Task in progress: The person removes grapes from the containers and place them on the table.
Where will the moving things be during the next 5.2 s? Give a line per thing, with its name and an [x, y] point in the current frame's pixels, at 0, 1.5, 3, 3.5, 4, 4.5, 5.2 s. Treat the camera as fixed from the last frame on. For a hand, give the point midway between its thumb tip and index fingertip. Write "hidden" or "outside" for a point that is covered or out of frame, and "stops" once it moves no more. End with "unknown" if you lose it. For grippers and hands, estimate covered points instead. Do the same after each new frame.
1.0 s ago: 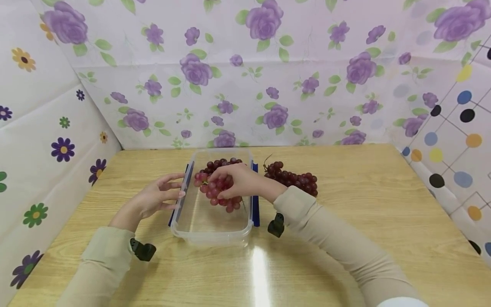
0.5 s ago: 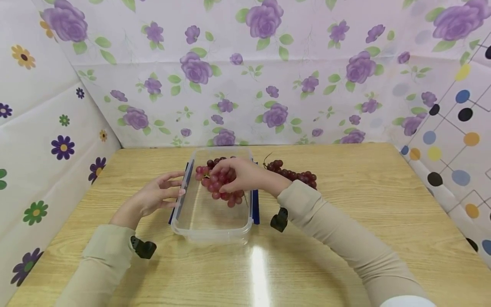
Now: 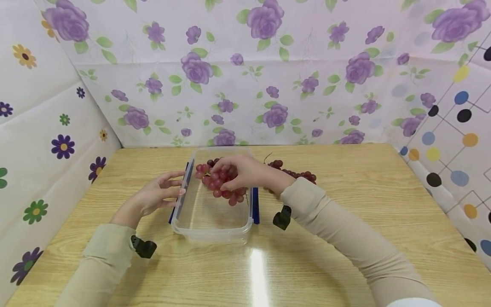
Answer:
light red grape bunch: [222, 182] [228, 172] [267, 177] [284, 183] [295, 191] [302, 201] [300, 211]
right hand: [215, 180] [222, 170] [262, 174] [277, 181] [289, 189] [295, 199] [294, 209]

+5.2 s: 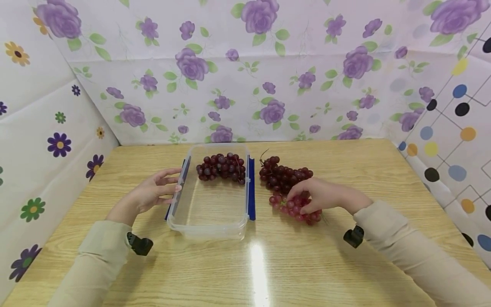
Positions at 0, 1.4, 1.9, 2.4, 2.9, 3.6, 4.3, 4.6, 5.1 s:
light red grape bunch: [295, 207] [286, 212] [285, 210] [278, 211] stops
right hand: [290, 206] [282, 215] [281, 209] [278, 202] [275, 184] [260, 170] [241, 160] [233, 159] [225, 159]

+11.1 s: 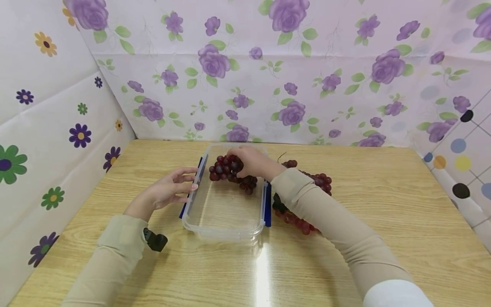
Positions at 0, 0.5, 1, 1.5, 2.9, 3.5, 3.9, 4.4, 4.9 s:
dark purple grape bunch: [233, 170] [232, 171] [231, 170] [234, 169] [261, 154] [275, 149] [291, 146] [311, 147] [328, 150]
right hand: [230, 165] [229, 167] [228, 166] [231, 162] [256, 148] [272, 145] [288, 140] [306, 143] [323, 143]

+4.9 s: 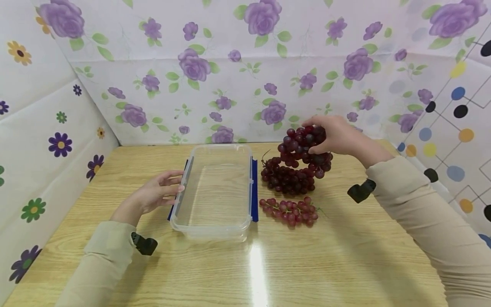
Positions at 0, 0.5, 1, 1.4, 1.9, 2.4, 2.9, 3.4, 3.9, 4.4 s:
dark purple grape bunch: [306, 145] [317, 143] [321, 146] [326, 154] [332, 162] [336, 168] [342, 177] [345, 191] [345, 199] [344, 200]
right hand: [301, 139] [313, 135] [316, 139] [321, 146] [324, 153] [329, 160] [335, 169] [337, 182] [338, 192] [337, 194]

